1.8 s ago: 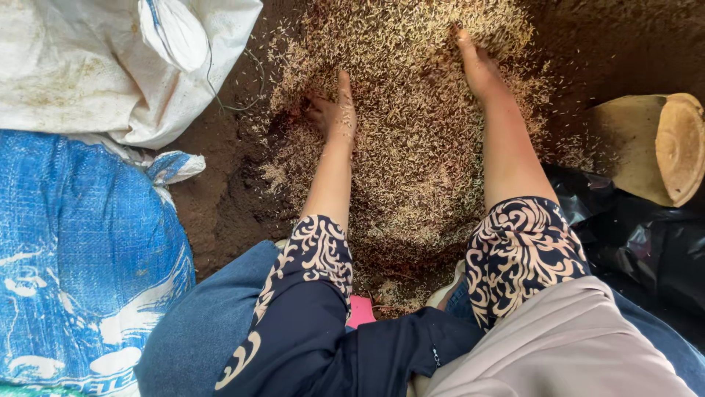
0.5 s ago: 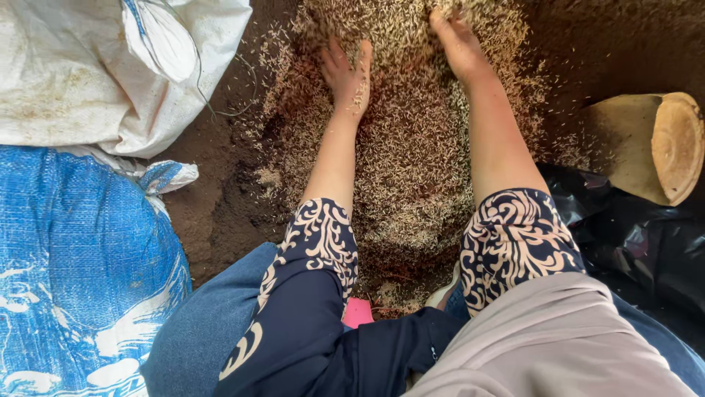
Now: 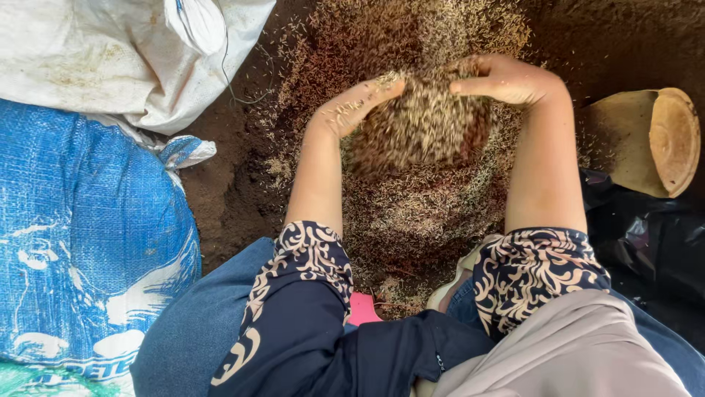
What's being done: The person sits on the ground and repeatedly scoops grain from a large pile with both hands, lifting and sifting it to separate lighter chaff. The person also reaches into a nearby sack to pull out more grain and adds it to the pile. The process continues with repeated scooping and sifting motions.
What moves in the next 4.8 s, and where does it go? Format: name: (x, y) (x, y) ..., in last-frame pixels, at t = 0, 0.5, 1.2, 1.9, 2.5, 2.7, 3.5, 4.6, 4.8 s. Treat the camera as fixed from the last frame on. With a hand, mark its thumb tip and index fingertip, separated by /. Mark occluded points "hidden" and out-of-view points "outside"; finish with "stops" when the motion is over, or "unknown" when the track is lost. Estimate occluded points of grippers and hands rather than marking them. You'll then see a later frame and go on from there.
pile of grain husks and soil: (410, 124) (407, 114) (407, 128) (412, 111) (409, 122) (406, 115) (406, 107) stops
left hand: (401, 89)/(395, 85) (378, 15)/outside (398, 68)/(392, 52) (403, 10)/outside (357, 53)/(336, 77) (338, 53)/(295, 73) (389, 41)/(385, 54) (367, 23)/(351, 19) (371, 34)/(361, 48)
right hand: (450, 90)/(455, 61) outside (445, 75)/(443, 49) (413, 2)/outside (484, 47)/(485, 36) (489, 18)/(520, 15) (425, 30)/(450, 20) (379, 9)/outside (387, 44)/(427, 12)

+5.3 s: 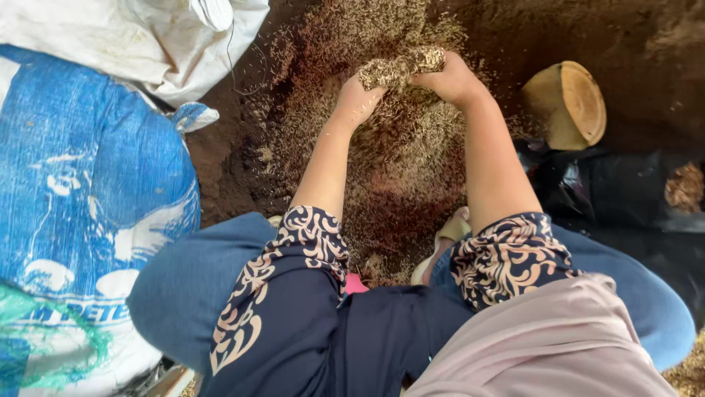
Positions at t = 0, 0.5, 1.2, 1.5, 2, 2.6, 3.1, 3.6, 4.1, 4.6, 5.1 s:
left hand: (386, 87)/(377, 76) (415, 183)/(401, 129) (375, 144)/(377, 120) (361, 103)/(363, 73) (330, 118)/(306, 129) (412, 141)/(391, 103) (377, 171)/(403, 158) (371, 145)/(361, 114) (365, 148)/(343, 113) (378, 160)/(364, 122) (379, 159)/(366, 122)
right hand: (412, 82)/(420, 62) (435, 125)/(466, 99) (400, 138)/(409, 112) (416, 100)/(423, 67) (456, 94)/(459, 103) (439, 98)/(460, 85) (429, 132)/(440, 137) (399, 77)/(437, 58) (378, 122)/(381, 89) (393, 116)/(423, 99) (365, 87)/(351, 67)

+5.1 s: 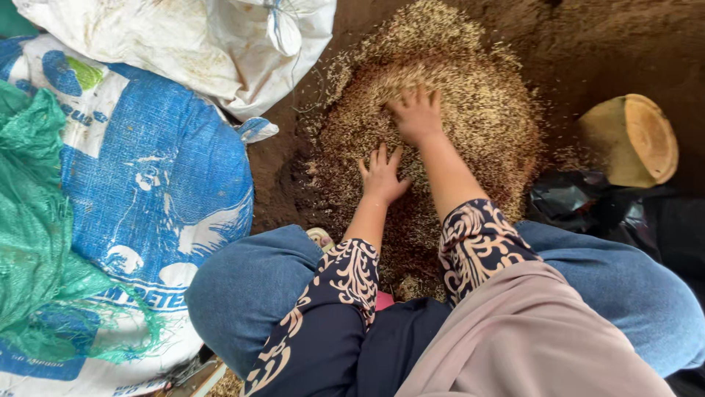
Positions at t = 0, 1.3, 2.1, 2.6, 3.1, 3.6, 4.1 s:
left hand: (410, 181)/(398, 147) (403, 87)/(423, 90) (439, 81)/(430, 80) (456, 95)/(450, 85) (466, 79)/(460, 67) (434, 82)/(437, 64) (407, 82)/(405, 84)
right hand: (399, 115)/(386, 97) (442, 107)/(446, 91) (479, 83)/(482, 74) (478, 105)/(474, 90) (511, 75)/(497, 54) (497, 87)/(484, 53) (470, 82)/(474, 56)

